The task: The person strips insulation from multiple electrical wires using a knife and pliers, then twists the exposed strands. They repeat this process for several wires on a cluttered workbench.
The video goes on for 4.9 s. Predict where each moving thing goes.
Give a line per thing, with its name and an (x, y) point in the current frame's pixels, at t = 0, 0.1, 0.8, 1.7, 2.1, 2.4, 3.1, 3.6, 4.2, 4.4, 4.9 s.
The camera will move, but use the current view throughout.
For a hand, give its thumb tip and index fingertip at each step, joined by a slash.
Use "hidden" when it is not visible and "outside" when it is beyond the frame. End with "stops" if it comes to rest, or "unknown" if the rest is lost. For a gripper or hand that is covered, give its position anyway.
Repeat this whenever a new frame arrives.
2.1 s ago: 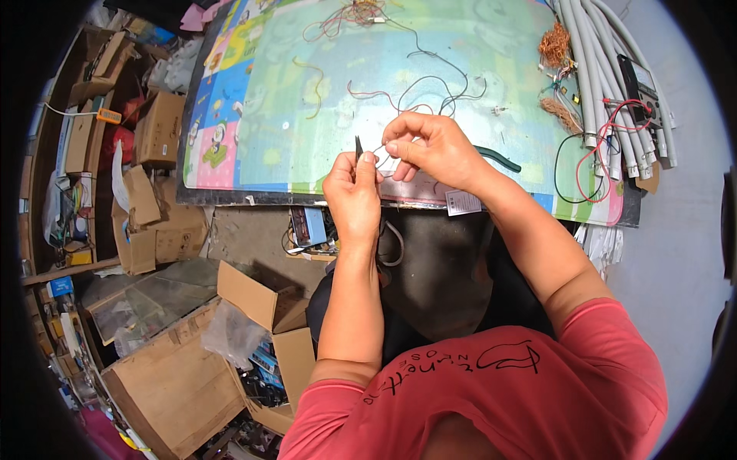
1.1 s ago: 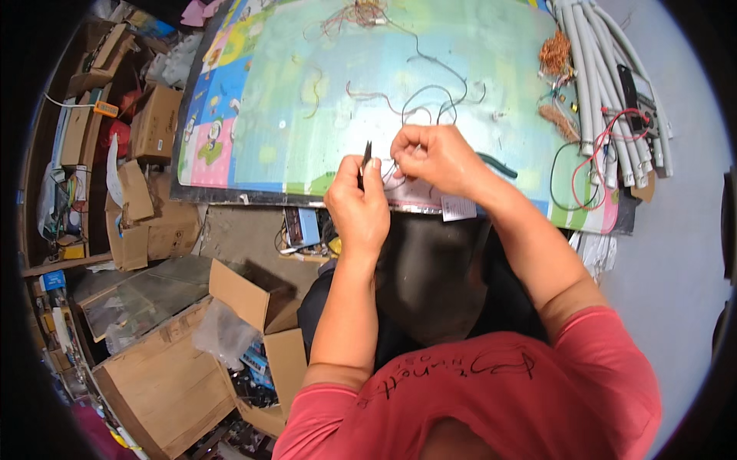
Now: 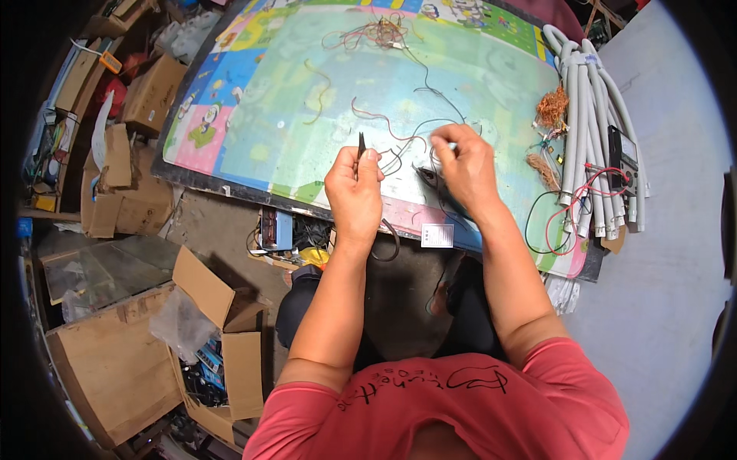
black metal scissors: (365, 186) (368, 187) (369, 190) (375, 201) (368, 192) (378, 195) (385, 192) (386, 193) (357, 192) (347, 186) (326, 215)
thin black wire with white tag: (397, 161) (396, 173) (394, 175) (404, 192) (395, 167) (396, 164) (405, 181) (405, 176) (391, 176) (389, 176) (386, 202)
left hand: (370, 151)/(376, 160) (375, 153)/(381, 162) (377, 160)/(380, 165) (392, 171)/(389, 172) (387, 165)/(385, 165) (385, 160)/(385, 162) (397, 166)/(399, 161) (388, 163)/(391, 156) (364, 160)/(368, 157) (354, 158)/(360, 154) (331, 174)/(341, 167)
right hand: (433, 142)/(437, 142) (401, 160)/(399, 154) (404, 177)/(407, 172) (403, 176)/(398, 179) (405, 165)/(405, 161) (407, 162)/(406, 158) (407, 162)/(404, 165) (415, 153)/(412, 159) (478, 129)/(477, 117) (671, 213)/(697, 126) unknown

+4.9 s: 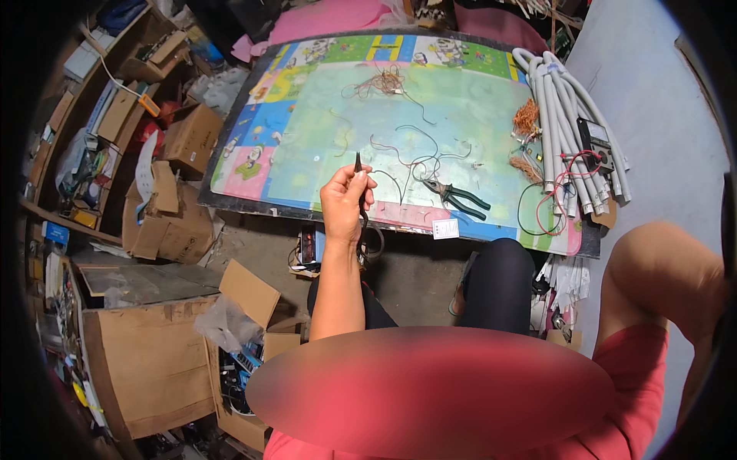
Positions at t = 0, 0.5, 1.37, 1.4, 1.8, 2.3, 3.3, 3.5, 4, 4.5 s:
black metal scissors: (360, 199) (368, 194) (374, 172) (365, 182) (371, 180) (363, 179) (366, 181) (368, 178) (359, 174) (364, 177)
thin black wire with white tag: (398, 187) (413, 176) (409, 178) (398, 186) (404, 188) (387, 180) (393, 191) stops
left hand: (363, 171)/(368, 169) (351, 173)/(358, 168) (370, 137)/(379, 133) (371, 140)/(380, 137) (382, 152)/(388, 149) (372, 153)/(377, 160) (379, 160)/(380, 162) (374, 157)/(377, 159) (367, 153)/(371, 157) (376, 156)/(377, 162)
right hand: (599, 240)/(594, 164) (591, 237)/(577, 198) (619, 235)/(629, 207) (571, 205)/(573, 173) (400, 154)/(397, 153) (383, 154)/(381, 150) (386, 160)/(391, 161) (401, 154)/(405, 159) (384, 156)/(384, 158) (384, 154)/(385, 158)

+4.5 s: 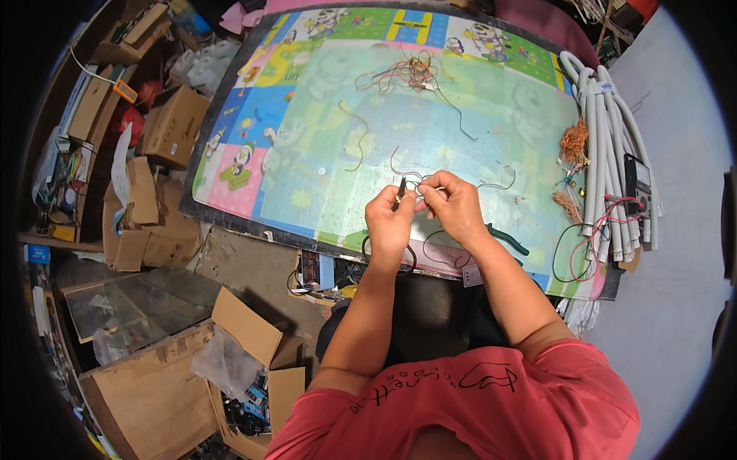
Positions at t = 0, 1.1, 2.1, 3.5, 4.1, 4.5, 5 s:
black metal scissors: (393, 219) (394, 221) (401, 225) (397, 217) (372, 220) (378, 221) (388, 218)
left hand: (410, 191)/(411, 198) (396, 199)/(406, 188) (389, 198)/(402, 189) (404, 202)/(401, 206) (384, 199)/(387, 207) (390, 201)/(393, 210) (399, 196)/(403, 204)
right hand: (422, 190)/(422, 193) (419, 187)/(415, 180) (412, 200)/(411, 197) (416, 202)/(423, 201) (434, 198)/(441, 197) (407, 209)/(409, 206) (417, 204)/(413, 203)

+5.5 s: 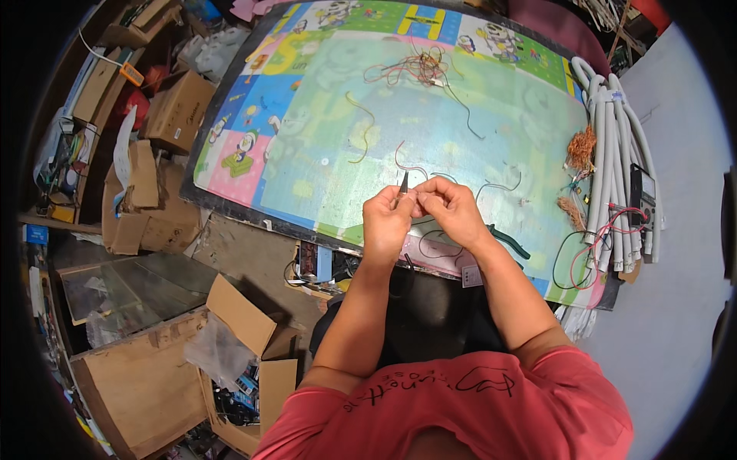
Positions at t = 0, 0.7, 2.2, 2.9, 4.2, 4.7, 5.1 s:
black metal scissors: (397, 213) (362, 209) (402, 222) (406, 223) (382, 228) (398, 235) (401, 235)
left hand: (413, 192)/(417, 197) (382, 184)/(385, 189) (401, 196)/(409, 186) (416, 201)/(421, 199) (404, 206)/(405, 208) (420, 213)/(421, 216) (420, 210)/(420, 217)
right hand: (423, 197)/(415, 197) (455, 174)/(451, 180) (424, 196)/(422, 193) (425, 201)/(421, 197) (477, 184)/(475, 193) (436, 214)/(431, 211) (432, 215)/(435, 212)

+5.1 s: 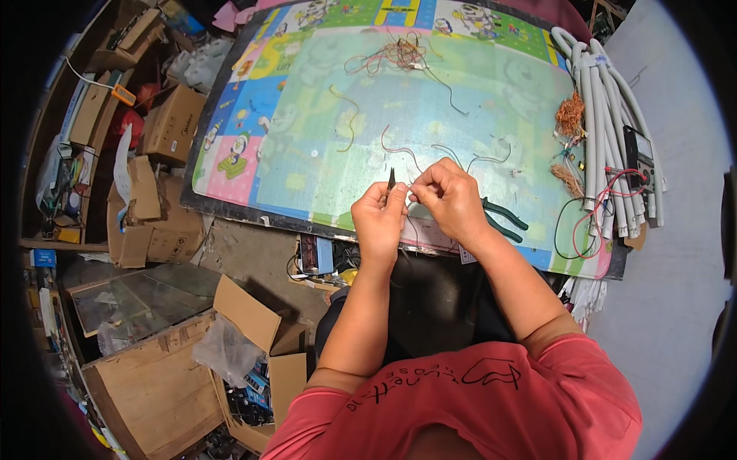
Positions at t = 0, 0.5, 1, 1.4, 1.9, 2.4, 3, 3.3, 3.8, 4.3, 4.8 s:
black metal scissors: (388, 212) (389, 217) (391, 214) (394, 218) (383, 218) (369, 220) (388, 218) (394, 222) (395, 214) (393, 213) (377, 215)
thin black wire with white tag: (412, 221) (412, 214) (420, 224) (424, 225) (419, 205) (409, 218) (413, 217) (415, 222) (415, 220) (421, 222) (414, 205)
left hand: (403, 185)/(405, 193) (400, 187)/(401, 194) (410, 198)/(409, 204) (413, 203)/(407, 207) (396, 194)/(396, 197) (386, 189)/(390, 193) (385, 190)/(396, 181) (396, 194)/(399, 194) (403, 190)/(408, 193) (406, 193)/(405, 195) (381, 186)/(387, 191)
right hand: (417, 189)/(420, 186) (413, 192)/(417, 187) (419, 195)/(423, 194) (422, 201)/(423, 201) (440, 181)/(442, 185) (399, 200)/(401, 190) (411, 189)/(408, 187) (413, 196)/(409, 198) (415, 193)/(414, 189) (415, 195)/(418, 194) (453, 159)/(457, 166)

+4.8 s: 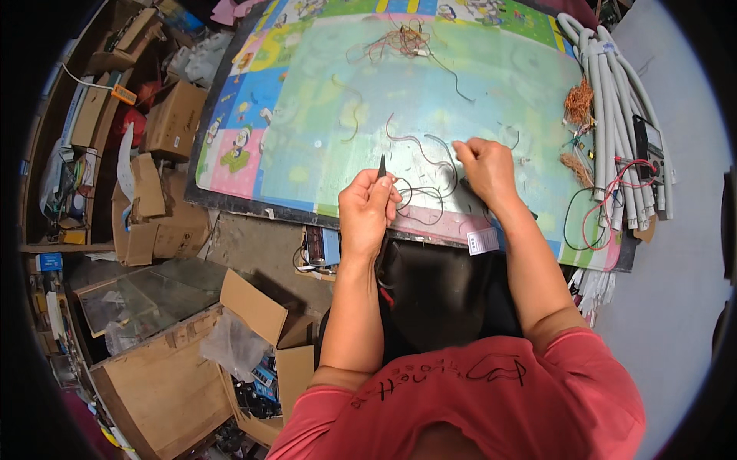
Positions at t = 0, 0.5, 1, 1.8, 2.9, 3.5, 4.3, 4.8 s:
black metal scissors: (382, 207) (389, 206) (388, 210) (397, 213) (391, 212) (390, 208) (403, 210) (398, 201)
thin black wire with white tag: (420, 195) (419, 208) (416, 211) (419, 212) (426, 195) (427, 204) stops
left hand: (386, 177)/(392, 181) (399, 179)/(403, 184) (401, 181)/(410, 188) (407, 186)/(412, 188) (397, 182)/(404, 183) (397, 178)/(404, 175) (404, 178)/(413, 179) (392, 172)/(399, 171)
right hand: (460, 148)/(464, 154) (415, 178)/(413, 179) (411, 183)/(413, 186) (417, 183)/(418, 179) (446, 154)/(445, 158) (426, 176)/(423, 173) (421, 183)/(413, 186) (427, 172)/(423, 179)

